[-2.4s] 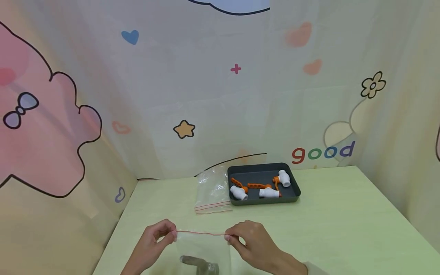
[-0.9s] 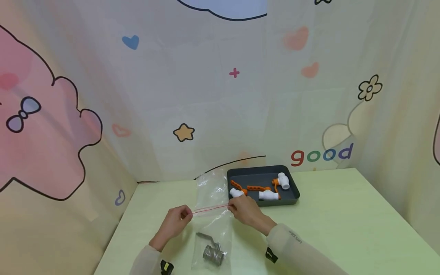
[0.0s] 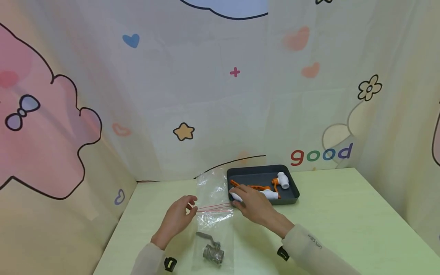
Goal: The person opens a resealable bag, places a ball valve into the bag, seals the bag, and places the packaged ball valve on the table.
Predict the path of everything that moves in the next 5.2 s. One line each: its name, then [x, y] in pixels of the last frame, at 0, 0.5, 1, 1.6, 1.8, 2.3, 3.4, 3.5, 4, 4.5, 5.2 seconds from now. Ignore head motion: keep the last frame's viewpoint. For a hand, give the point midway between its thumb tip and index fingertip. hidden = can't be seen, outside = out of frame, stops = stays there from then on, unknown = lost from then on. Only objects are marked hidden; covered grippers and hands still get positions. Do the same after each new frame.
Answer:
left hand: [200, 200] [212, 193] [217, 189] [218, 198] [218, 200] [219, 199] [215, 197] [216, 196] [213, 189] [210, 183] [210, 176]
right hand: [232, 194] [239, 190] [249, 193] [253, 200] [253, 203] [253, 205] [253, 204] [253, 204] [250, 201] [248, 195] [244, 189]

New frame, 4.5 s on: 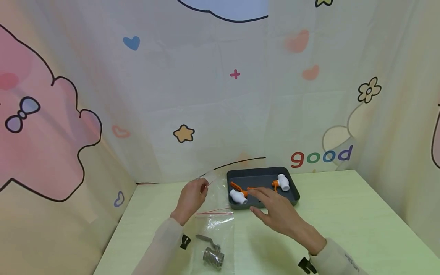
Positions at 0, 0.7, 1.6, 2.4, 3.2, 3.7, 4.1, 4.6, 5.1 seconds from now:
clear zip bag with red strip: [215, 191] [216, 189] [230, 182] [241, 180] [242, 183] [242, 182] [241, 187] [239, 198] [235, 203]
left hand: [210, 185] [210, 178] [226, 180] [241, 185] [229, 187] [224, 190] [226, 190] [226, 191] [221, 192]
right hand: [248, 197] [244, 191] [237, 190] [241, 186] [255, 183] [260, 181] [258, 185] [250, 192] [249, 190]

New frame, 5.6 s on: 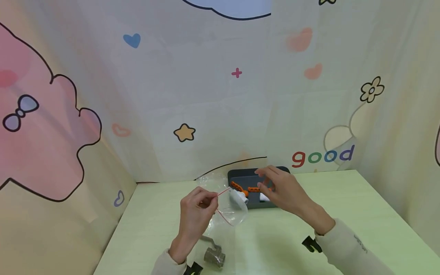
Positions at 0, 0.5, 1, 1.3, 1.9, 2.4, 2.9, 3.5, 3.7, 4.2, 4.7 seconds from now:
clear zip bag with red strip: [232, 207] [231, 210] [232, 213] [233, 214] [233, 216] [232, 218] [233, 217] [234, 217] [234, 217] [237, 218] [240, 214]
white ball valve with orange handle: [264, 196] [264, 196] [264, 196] [264, 196] hidden hidden [269, 196] [270, 193] [271, 189] [270, 183] [268, 181]
left hand: [219, 194] [220, 195] [222, 197] [223, 197] [224, 198] [223, 199] [224, 199] [226, 199] [226, 199] [229, 198] [231, 197]
right hand: [256, 178] [254, 174] [251, 180] [250, 183] [249, 187] [250, 187] [257, 181] [266, 178] [266, 173] [267, 164] [269, 162]

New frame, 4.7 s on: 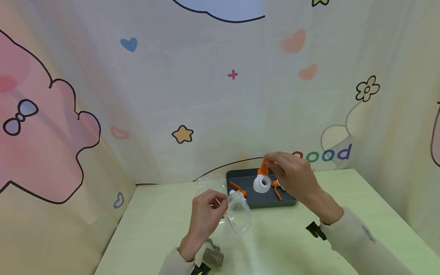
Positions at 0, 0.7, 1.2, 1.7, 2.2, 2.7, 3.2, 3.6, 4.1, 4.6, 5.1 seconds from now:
white ball valve with orange handle: [262, 180] [251, 197] [247, 206] [245, 212] [243, 215] [242, 223] [241, 227] [237, 224] [231, 219] [230, 219] [235, 222]
left hand: [228, 196] [232, 194] [233, 193] [233, 192] [235, 192] [236, 192] [234, 190] [231, 186] [223, 184] stops
right hand: [264, 162] [253, 175] [245, 184] [242, 193] [242, 199] [242, 205] [241, 204] [243, 204] [249, 210] [244, 207] [244, 199]

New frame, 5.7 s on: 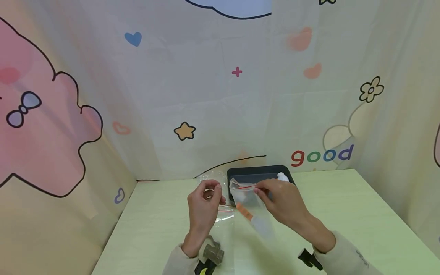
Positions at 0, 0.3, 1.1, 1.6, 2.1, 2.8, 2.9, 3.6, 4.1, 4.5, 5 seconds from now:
left hand: [222, 183] [226, 184] [246, 194] [242, 190] [251, 192] [251, 192] [251, 192] [246, 191] [245, 193] [243, 193] [240, 193]

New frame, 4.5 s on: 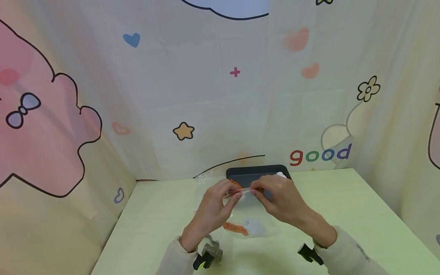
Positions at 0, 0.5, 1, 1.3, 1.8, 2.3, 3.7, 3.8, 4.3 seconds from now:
left hand: [242, 192] [238, 192] [238, 192] [238, 192] [237, 194] [235, 194] [233, 195] stops

